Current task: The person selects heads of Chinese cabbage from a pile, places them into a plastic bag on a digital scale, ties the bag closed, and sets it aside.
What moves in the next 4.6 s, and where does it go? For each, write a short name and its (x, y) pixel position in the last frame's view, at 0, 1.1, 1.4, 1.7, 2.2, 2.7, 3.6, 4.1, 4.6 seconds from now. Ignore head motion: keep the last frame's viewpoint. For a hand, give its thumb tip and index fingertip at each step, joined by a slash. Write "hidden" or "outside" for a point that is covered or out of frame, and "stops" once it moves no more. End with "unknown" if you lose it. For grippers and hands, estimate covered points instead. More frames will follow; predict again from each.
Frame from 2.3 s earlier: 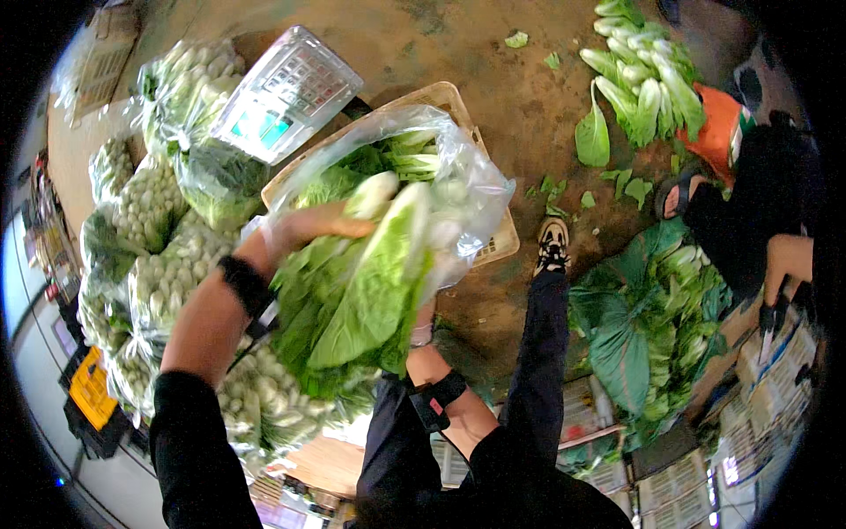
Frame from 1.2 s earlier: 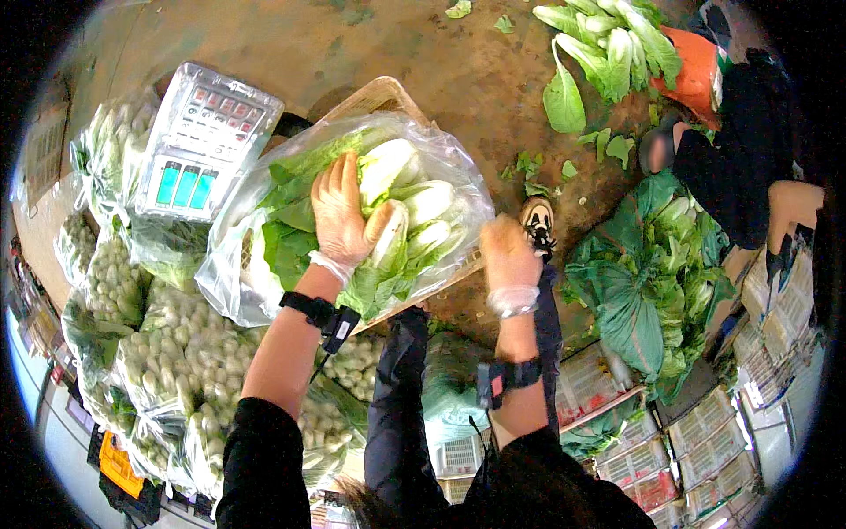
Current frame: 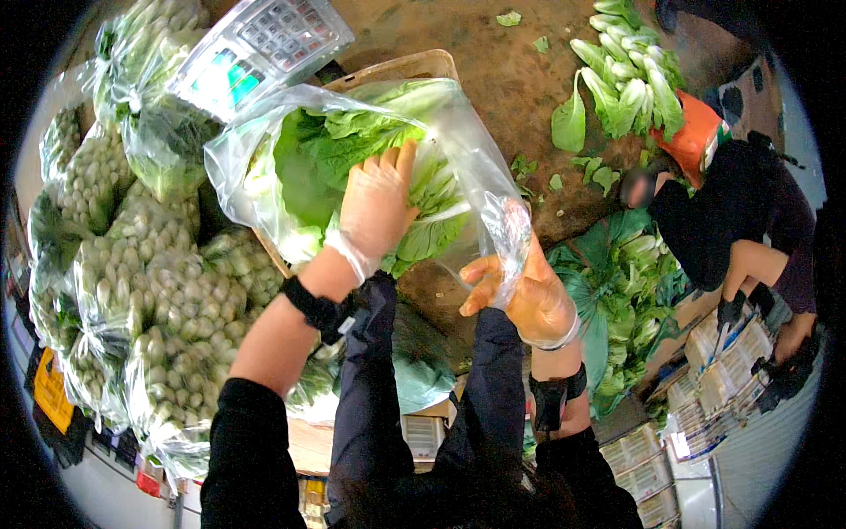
clear plastic bag: (377, 179) (326, 205) (351, 203) (338, 230) (274, 268) (353, 202) (384, 162) stops
bunch of Chinese cabbage: (377, 185) (355, 206) (355, 206) (355, 206) (394, 183) (394, 193) (397, 177) stops
large bunch of Chinese cabbage: (632, 93) (632, 93) (632, 93) (632, 93) (632, 93) (632, 93) (632, 93) (626, 91) (614, 94)
left hand: (416, 212)/(405, 141) (502, 277)/(496, 268) (294, 306)/(290, 291) (260, 303)/(261, 282) (418, 204)/(417, 171) (400, 164)/(394, 140) (610, 140)/(599, 139) (635, 111)/(612, 91) (591, 104)/(575, 98)
right hand: (528, 280)/(503, 205) (578, 329)/(486, 234) (644, 277)/(549, 217) (609, 318)/(522, 250) (715, 436)/(531, 302) (566, 439)/(420, 309) (654, 148)/(660, 136) (639, 108)/(641, 89) (601, 107)/(607, 77)

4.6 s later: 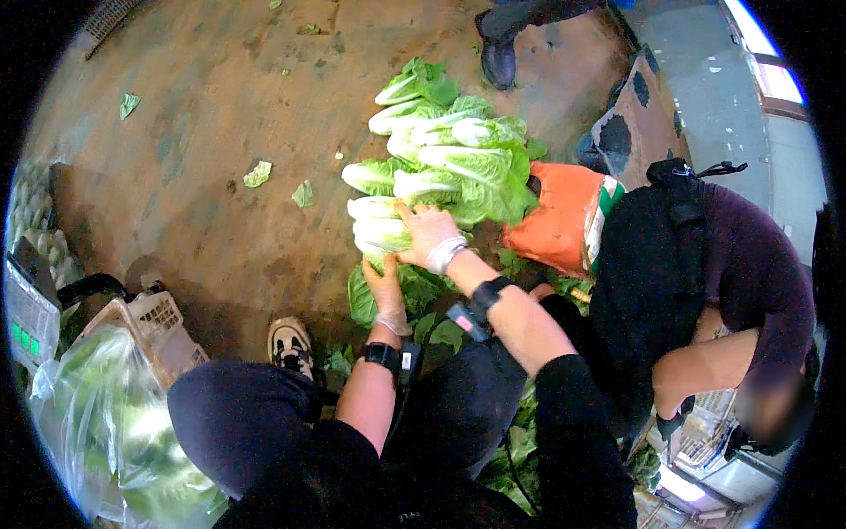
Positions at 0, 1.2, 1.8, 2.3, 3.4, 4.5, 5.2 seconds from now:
large bunch of Chinese cabbage: (416, 225) (412, 231) (418, 221) (415, 216) (416, 206) (399, 254) outside
left hand: (389, 251)/(375, 247) (415, 231)/(353, 232) (426, 230)/(361, 228) (415, 228)/(353, 228) (414, 232)/(367, 242) (353, 249)/(385, 232) (216, 414)/(233, 384)
right hand: (396, 255)/(400, 204) (497, 152)/(506, 131) (447, 174)/(424, 151) (421, 177)/(407, 158) (413, 184)/(407, 148) (409, 224)/(414, 194) outside/(624, 285)

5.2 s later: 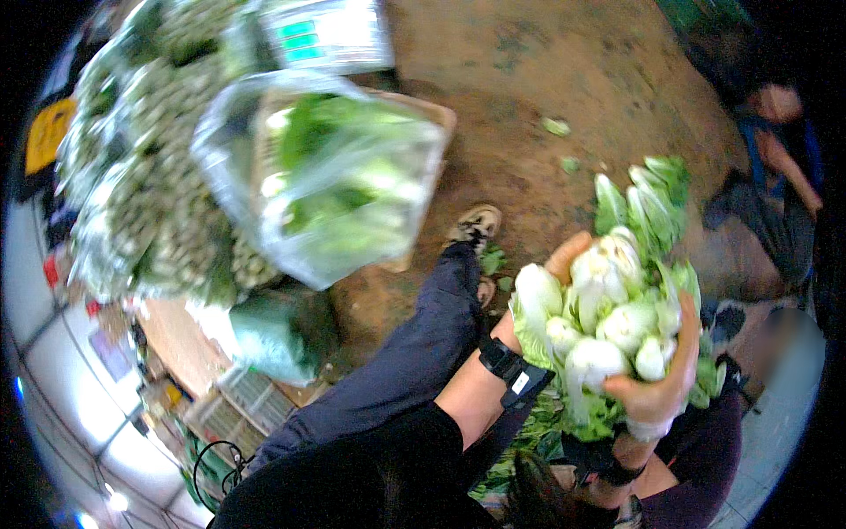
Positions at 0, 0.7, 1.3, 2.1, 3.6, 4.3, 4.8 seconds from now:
clear plastic bag: (324, 179) (324, 179) (324, 179) (324, 179) (306, 161) (269, 150) (182, 136)
large bunch of Chinese cabbage: (608, 331) (155, 278) (283, 170) (289, 174) (313, 176) (303, 174) (259, 154)
left hand: (570, 237)/(612, 243) (171, 241)/(185, 218) (278, 180)/(293, 170) (264, 194)/(278, 191) (270, 158)/(270, 158) (216, 169)/(222, 171) (163, 209)/(171, 203)
right hand: (593, 393)/(682, 303) (125, 298)/(123, 199) (258, 158)/(271, 120) (290, 121)/(298, 97) (296, 207)/(295, 168) (293, 212)/(290, 168) (230, 201)/(233, 165)

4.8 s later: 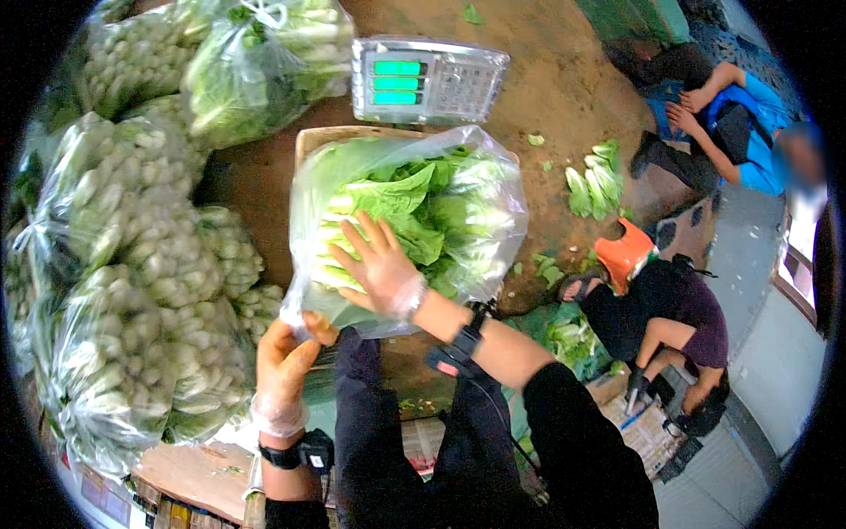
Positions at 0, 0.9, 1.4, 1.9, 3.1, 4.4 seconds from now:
clear plastic bag: (403, 225) (392, 221) (415, 226) (467, 230) (435, 221) (435, 221)
large bunch of Chinese cabbage: (377, 225) (366, 222) (360, 232) (369, 231) hidden hidden
small bunch of Chinese cabbage: (595, 183) (595, 183) (595, 183) (595, 183) (594, 181) (607, 208)
left hand: (319, 341)/(321, 327) (360, 220)/(349, 183) (388, 218)/(379, 181) (382, 220)/(375, 185) (572, 197)/(560, 190) (594, 192)/(593, 194)
right hand: (346, 290)/(336, 245) (470, 283)/(473, 284) (475, 254)/(507, 216) (579, 287)/(565, 290) (595, 187)/(596, 172) (609, 190)/(600, 187)

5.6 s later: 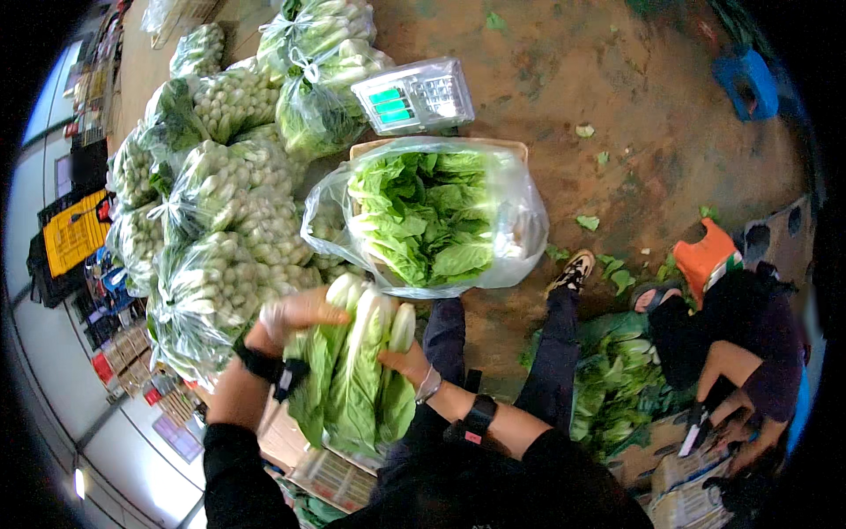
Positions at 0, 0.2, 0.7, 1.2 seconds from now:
clear plastic bag: (430, 216) (430, 216) (446, 208) (449, 218)
small bunch of Chinese cabbage: (354, 364) (375, 283) (471, 211) (467, 229)
left hand: (356, 319)/(375, 297) (429, 259)/(432, 251) (507, 209)/(521, 174) (463, 233)/(472, 191)
right hand: (380, 351)/(383, 315) (421, 291)/(416, 271) (475, 232)/(520, 239) (534, 280)/(567, 272)

